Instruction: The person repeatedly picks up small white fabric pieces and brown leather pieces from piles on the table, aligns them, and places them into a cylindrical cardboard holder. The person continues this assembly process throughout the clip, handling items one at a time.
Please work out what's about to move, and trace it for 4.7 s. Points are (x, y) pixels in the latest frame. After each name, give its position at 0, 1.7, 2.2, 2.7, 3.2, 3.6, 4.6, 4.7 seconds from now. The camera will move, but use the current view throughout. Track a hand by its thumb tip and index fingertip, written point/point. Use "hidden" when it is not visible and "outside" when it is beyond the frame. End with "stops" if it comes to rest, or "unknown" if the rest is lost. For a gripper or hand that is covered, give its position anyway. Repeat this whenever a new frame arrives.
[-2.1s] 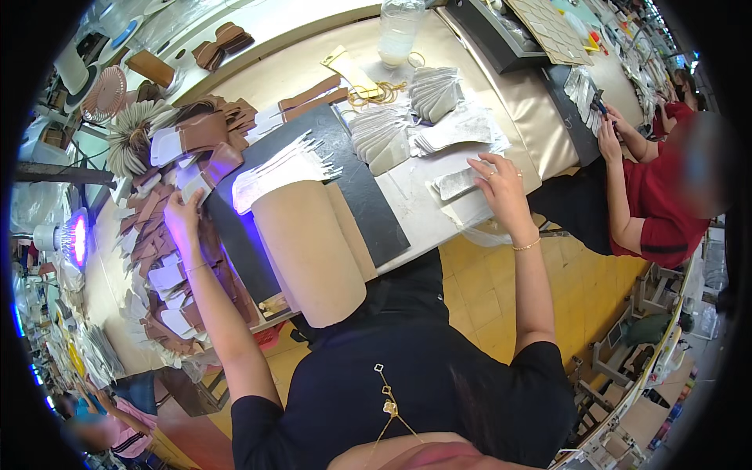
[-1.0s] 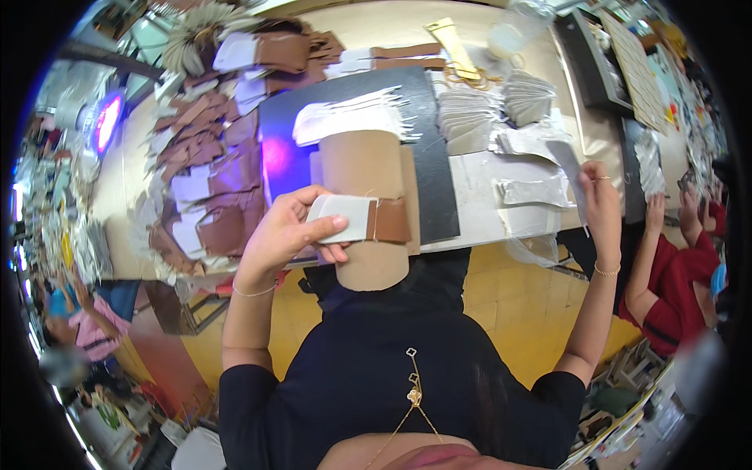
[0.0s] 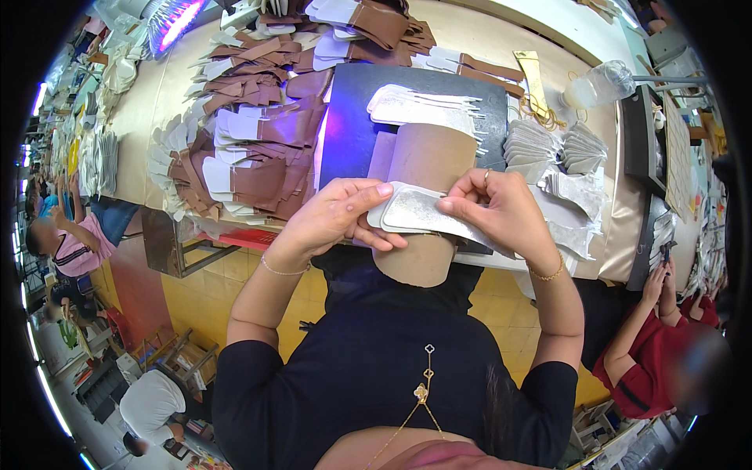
brown leather strip with white tab: (405, 190) hidden (434, 188) (448, 203) (364, 208) (416, 250) (404, 228) (404, 229)
white fabric piece: (437, 216) (462, 210) (417, 206) (428, 217) (558, 151) (417, 99) (421, 110) (421, 110)
left hand: (387, 182)/(403, 201) (367, 198)/(370, 197) (381, 195)/(380, 194) (372, 190)/(377, 201) (312, 175)/(328, 190) (381, 215)/(387, 230) (378, 197)/(373, 210) (378, 196)/(373, 211)
right hand: (444, 204)/(456, 204) (390, 254)/(408, 181) (472, 232)/(472, 179) (491, 218)/(491, 213) (587, 171)/(586, 160) (458, 95)/(462, 94) (562, 251)/(565, 244) (564, 257)/(567, 249)

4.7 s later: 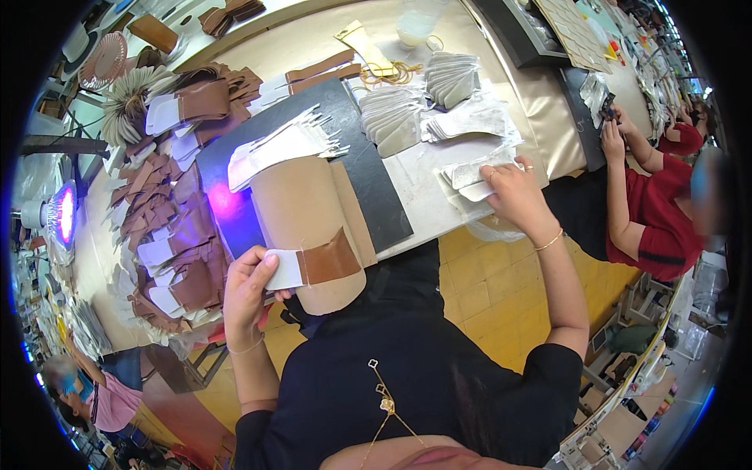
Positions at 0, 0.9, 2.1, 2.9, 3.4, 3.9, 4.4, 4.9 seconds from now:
brown leather strip with white tab: (310, 264) hidden (325, 245) (312, 242) (305, 240) hidden hidden hidden
white fabric piece: (476, 174) (296, 272) (325, 263) (299, 269) (307, 260) (280, 143) stops
brown leather strip with white tab: (188, 105) (188, 105) (188, 105) (188, 105) (188, 105) (188, 105) (191, 105) (204, 100)
white fabric piece: hidden (471, 173) (471, 173) (471, 173) (471, 173) (471, 173) (471, 170) (454, 169)
left hand: (271, 252)/(277, 264) (251, 248)/(294, 257) (282, 266)/(292, 269) (283, 269)/(287, 270) (258, 260)/(269, 255) (239, 164)/(229, 168) (176, 113)/(157, 107) (198, 100)/(194, 108)
right hand: (496, 188)/(493, 179) (301, 258)/(317, 247) (362, 246)/(368, 211) (329, 314)/(295, 272) (413, 206)/(410, 166) (489, 173)/(484, 158) (492, 172)/(494, 171) (476, 172)/(483, 168)

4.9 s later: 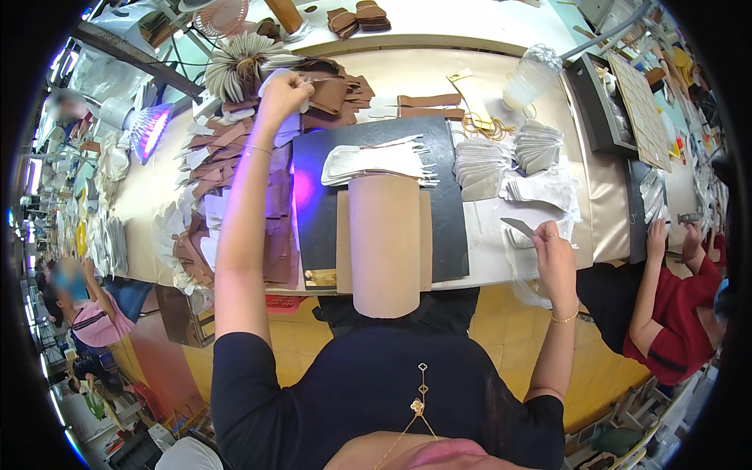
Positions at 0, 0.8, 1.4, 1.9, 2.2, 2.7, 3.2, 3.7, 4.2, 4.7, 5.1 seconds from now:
brown leather strip with white tab: (317, 90) (392, 277) (381, 285) (373, 292) (384, 292) (389, 263) (379, 268) (377, 269) (384, 269) stops
white fabric piece: (523, 228) (537, 239) (371, 278) (373, 275) (389, 278) (391, 279) (382, 285) (379, 286) (382, 285) (367, 249) (383, 257)
left hand: (311, 88)/(304, 93) (372, 266)/(366, 274) (329, 235)/(362, 272) (348, 252)/(363, 274) (354, 267)/(359, 273) (341, 266)/(347, 274) (331, 277)/(331, 285) (330, 277)/(329, 287) (347, 273)/(345, 281) (345, 247)/(348, 255) (344, 247)/(344, 255)
right hand: (536, 237)/(542, 235) (543, 237)/(547, 233) (392, 268)/(403, 264) (392, 266)/(402, 263) (410, 273)/(421, 265) (422, 275)/(432, 263) (414, 275)/(430, 279) (410, 276)/(426, 279) (409, 273)/(427, 260) (347, 309)/(333, 259) (430, 275)/(435, 215)

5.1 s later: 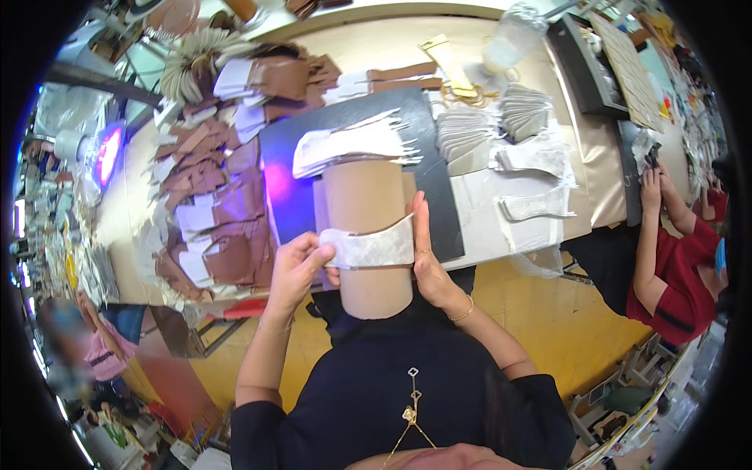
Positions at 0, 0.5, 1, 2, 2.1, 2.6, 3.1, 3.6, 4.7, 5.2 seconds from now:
white fabric piece: (370, 248) (349, 140) (341, 139) stops
white fabric piece: (533, 206) (533, 206) (523, 209) (489, 235) (488, 234) (483, 232) (486, 233) (562, 211) (318, 268) (324, 261)
brown leather strip with white tab: hidden hidden (215, 210) (216, 200) (217, 203) (234, 209) (236, 233) (361, 231) (344, 233) (350, 233)
left hand: (327, 243)/(328, 251) (299, 141)/(292, 138) (181, 231)/(175, 227) (210, 209)/(197, 200) (207, 212)/(193, 203) (227, 218)/(218, 211) (214, 220)/(207, 223) (318, 222)/(329, 221) (277, 227)/(337, 238) (327, 250)/(341, 241)
right hand: (424, 265)/(422, 196) (541, 208)/(537, 190) (543, 208)/(543, 204) (510, 231)/(511, 220) (508, 230)/(512, 220) (504, 227)/(511, 222) (504, 225)/(511, 219) (564, 202)/(573, 191) (360, 239)/(372, 234) (355, 245)/(367, 235)

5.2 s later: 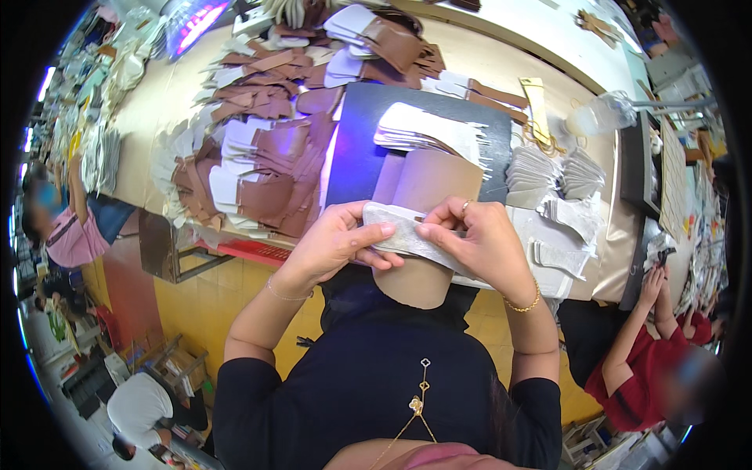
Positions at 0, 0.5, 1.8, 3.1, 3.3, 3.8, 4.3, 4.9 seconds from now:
white fabric piece: (414, 235) (420, 241) (393, 234) (524, 90) (429, 98) (428, 125) stops
brown leather strip with white tab: (416, 217) (426, 220) (396, 253) (424, 247) (424, 243) (420, 241) (408, 240) (412, 243)
white fabric piece: (559, 258) (559, 258) (559, 258) (559, 258) (559, 258) (559, 258) (550, 255) (531, 283)
left hand: (390, 224)/(400, 221) (381, 220)/(386, 221) (381, 226)/(386, 223) (398, 243)/(400, 210) (398, 241)/(401, 212) (393, 236)/(396, 210) (384, 229)/(380, 222) (385, 224)/(388, 229)
right hand: (423, 231)/(433, 225) (467, 247)/(475, 217) (405, 283)/(419, 212) (564, 103)/(581, 72) (473, 94)/(480, 84) (468, 140)/(489, 115) (557, 260)/(559, 248) (532, 284)/(539, 279)

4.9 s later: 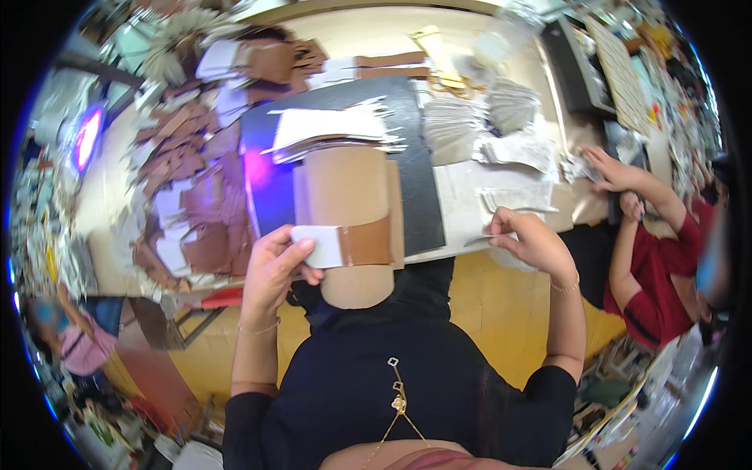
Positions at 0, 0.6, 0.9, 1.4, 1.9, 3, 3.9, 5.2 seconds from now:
brown leather strip with white tab: (342, 244) hidden hidden hidden (354, 226) hidden hidden hidden
white fabric piece: (489, 237) (329, 247) (329, 248) (329, 247) (353, 248) (390, 224) (334, 159) (332, 127)
left hand: (307, 237)/(315, 240) (282, 224)/(325, 231) (284, 225)/(325, 233) (304, 233)/(326, 235) (304, 237)/(317, 238) (305, 243)/(316, 245) (215, 236)/(217, 230) (200, 230)/(217, 216)
right hand: (492, 237)/(498, 229) (346, 236)/(363, 228) (345, 234)/(362, 227) (342, 236)/(358, 230) (391, 241)/(394, 210) (320, 308)/(305, 230) (362, 151)/(348, 57) (418, 156)/(418, 137)

